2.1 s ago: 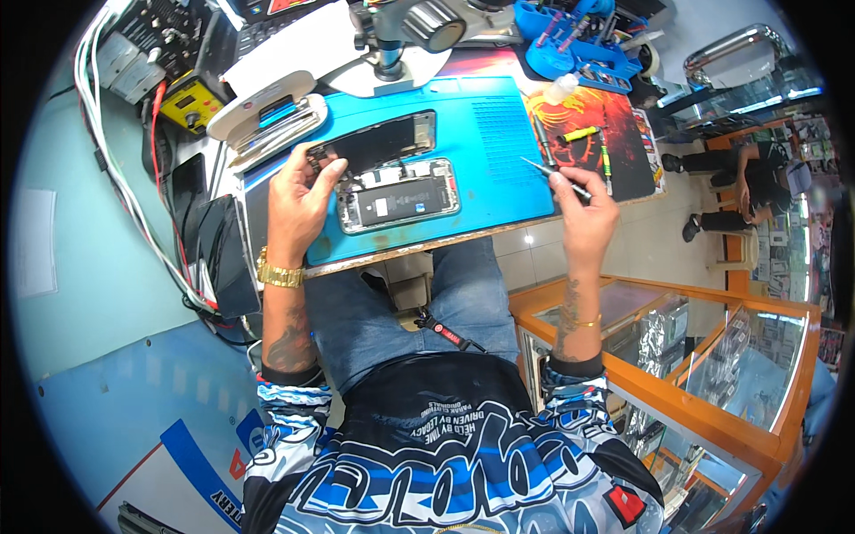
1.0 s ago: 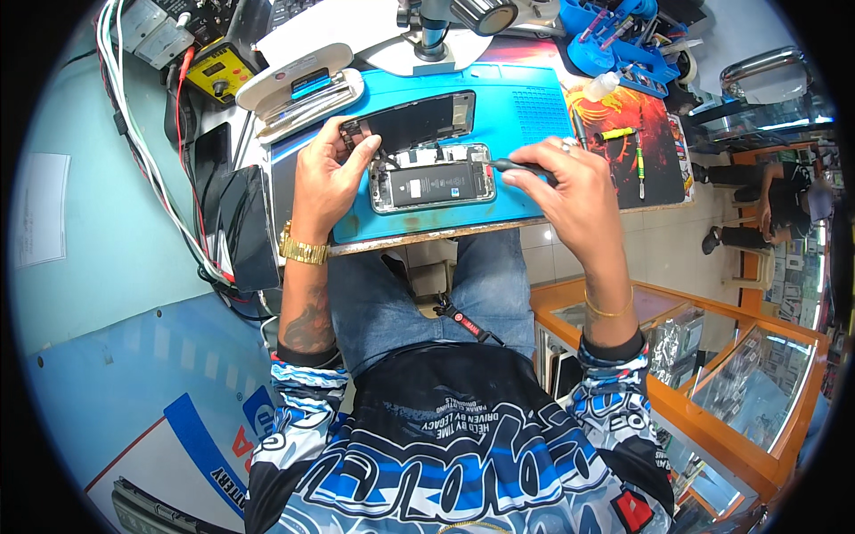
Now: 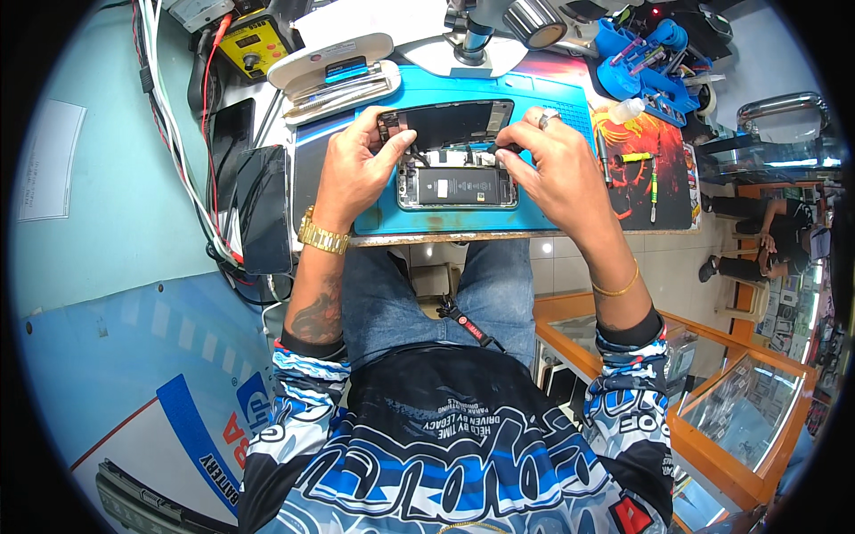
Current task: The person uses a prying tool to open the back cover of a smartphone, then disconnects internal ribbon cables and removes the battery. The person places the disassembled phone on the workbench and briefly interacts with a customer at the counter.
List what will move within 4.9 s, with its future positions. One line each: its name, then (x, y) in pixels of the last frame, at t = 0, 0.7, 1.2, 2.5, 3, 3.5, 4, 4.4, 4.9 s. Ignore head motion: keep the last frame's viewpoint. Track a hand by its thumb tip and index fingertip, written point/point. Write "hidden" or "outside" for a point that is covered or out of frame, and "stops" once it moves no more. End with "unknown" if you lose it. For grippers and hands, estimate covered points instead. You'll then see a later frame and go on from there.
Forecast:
black precision screwdriver: (509, 148) (608, 190) (589, 196) (500, 161) (497, 160) (495, 160) (473, 148) (473, 143) (482, 150)
right hand: (504, 154)/(511, 144) (602, 187)/(610, 189) (586, 204)/(589, 177) (505, 171)/(511, 155) (503, 169)/(508, 152) (501, 168)/(507, 152) (470, 155)/(474, 137) (478, 159)/(473, 131) (479, 164)/(469, 130)

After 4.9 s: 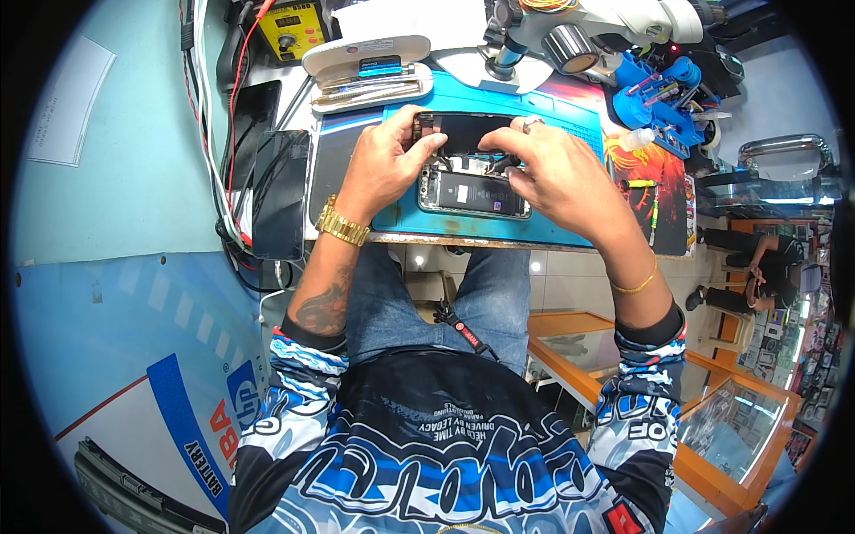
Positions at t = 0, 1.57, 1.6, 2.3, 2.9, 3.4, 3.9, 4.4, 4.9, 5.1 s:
black precision screwdriver: (505, 162) (619, 209) (618, 213) (590, 225) (591, 231) (508, 194) stops
right hand: (500, 174)/(495, 140) (609, 209)/(616, 205) (610, 212)/(618, 208) (587, 228)/(588, 200) (589, 240)/(586, 211) (507, 183)/(507, 173) stops

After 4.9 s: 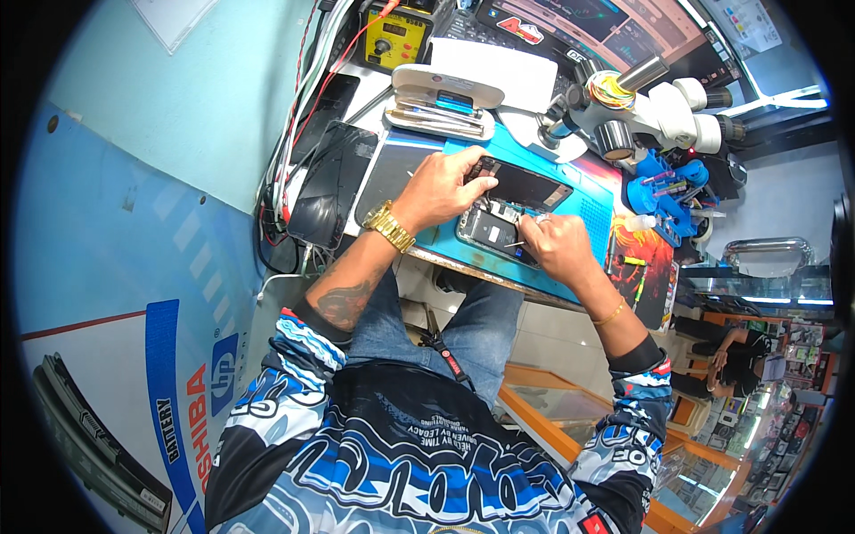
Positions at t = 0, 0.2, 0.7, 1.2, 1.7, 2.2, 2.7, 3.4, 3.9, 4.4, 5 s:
black precision screwdriver: (526, 242) (529, 240) (559, 243) (551, 264) (566, 258) (570, 245) (551, 231) (546, 231) (537, 225) (538, 221) (533, 209)
right hand: (527, 231)/(533, 230) (530, 231)/(535, 228) (538, 234)/(527, 227) (539, 241)/(523, 226) (560, 269)/(566, 235) (570, 255)/(577, 249) (553, 239)/(560, 233) (550, 237)/(557, 232) (540, 238)/(547, 229) (537, 225)/(543, 207) (533, 223)/(540, 206)

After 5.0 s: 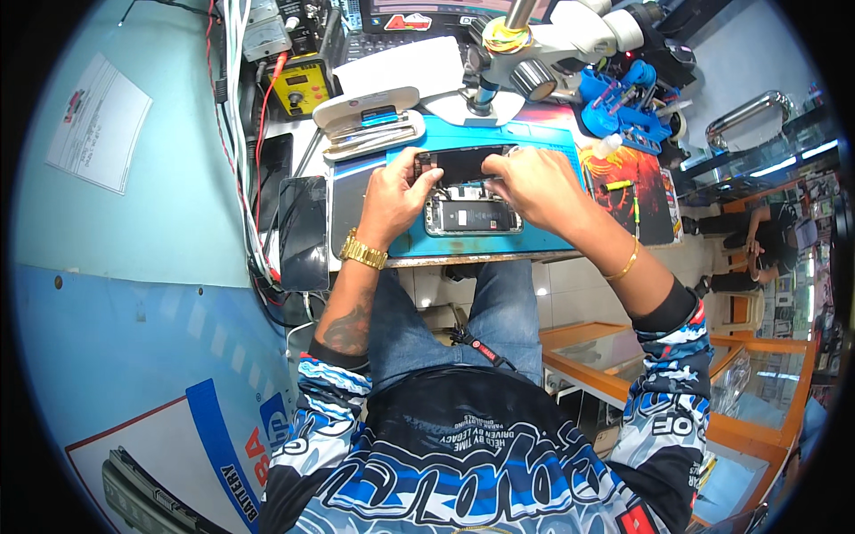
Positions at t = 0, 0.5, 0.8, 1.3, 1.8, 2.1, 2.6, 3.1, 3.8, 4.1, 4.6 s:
black precision screwdriver: (489, 178) (498, 185) (503, 187) (603, 218) (588, 235) (583, 235) (588, 231) (523, 218) (523, 211) (524, 215) (520, 219)
left hand: (439, 173)/(430, 167) (433, 172)/(426, 165) (434, 173)/(426, 167) (423, 178)/(418, 169) (417, 182)/(412, 172) (419, 180)/(413, 171) (427, 176)/(420, 171) (437, 174)/(428, 168) stops
right hand: (495, 191)/(494, 172) (496, 190)/(497, 175) (506, 194)/(508, 182) (594, 217)/(601, 212) (583, 237)/(591, 225) (579, 239)/(580, 211) (582, 237)/(578, 208) (500, 192)/(491, 194) (500, 186)/(492, 192) (499, 191)/(495, 199) (498, 194)/(498, 202)

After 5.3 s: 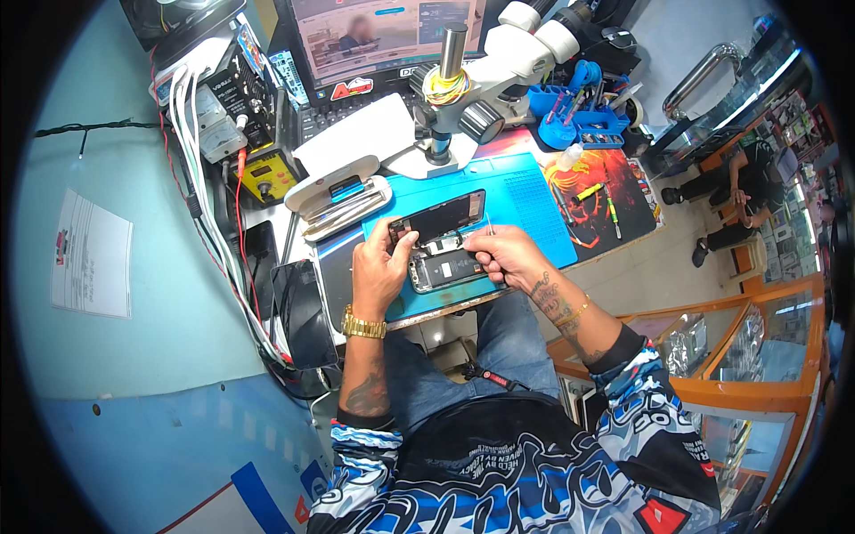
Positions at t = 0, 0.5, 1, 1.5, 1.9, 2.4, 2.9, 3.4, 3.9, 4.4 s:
black precision screwdriver: (494, 250) (486, 243) (478, 235) (564, 224) (569, 217) (499, 249) (478, 244) (478, 245) (494, 256) hidden
small L-shaped metal bracket: (458, 243) (456, 243) (452, 239) (543, 225) (541, 223) stops
right hand: (467, 241)/(471, 244) (457, 243)/(464, 244) (453, 239)/(462, 246) (542, 223)/(549, 223) (548, 221)/(553, 221) (488, 253)/(490, 251) (472, 251)/(471, 247) (469, 249)/(471, 247) (488, 275)/(485, 248) (483, 283)/(481, 253)

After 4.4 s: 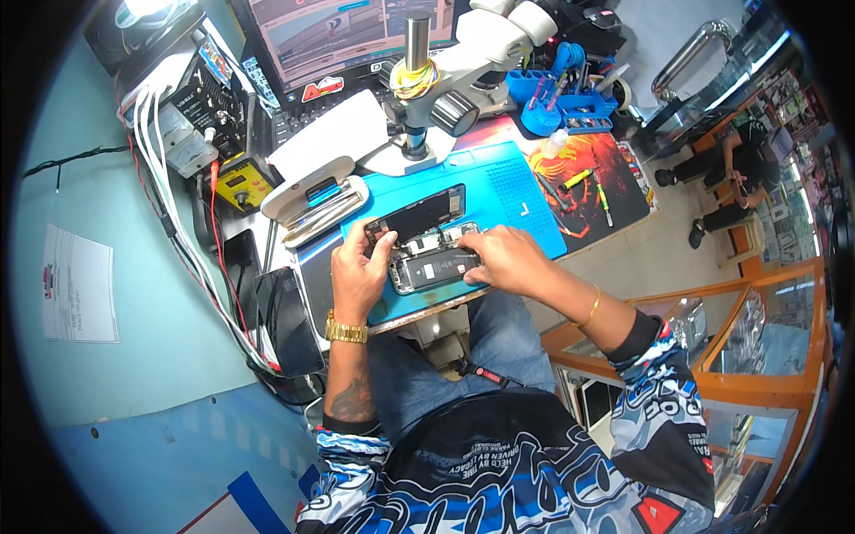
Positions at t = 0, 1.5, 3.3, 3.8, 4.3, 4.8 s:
black smartphone screen panel: (418, 216) (442, 255) stops
black precision screwdriver: hidden (583, 234) (558, 185) (573, 189) stops
black phone battery: (438, 268) (588, 212) hidden (591, 207) stops
left hand: (392, 234)/(383, 227) (401, 298)/(409, 260) (412, 361)/(419, 344) outside (428, 404)/(429, 394) (479, 498)/(481, 488)
right hand: (471, 278)/(468, 247) (578, 232)/(586, 220) (559, 195)/(558, 175) (661, 229)/(661, 208) (550, 364)/(544, 357) unknown

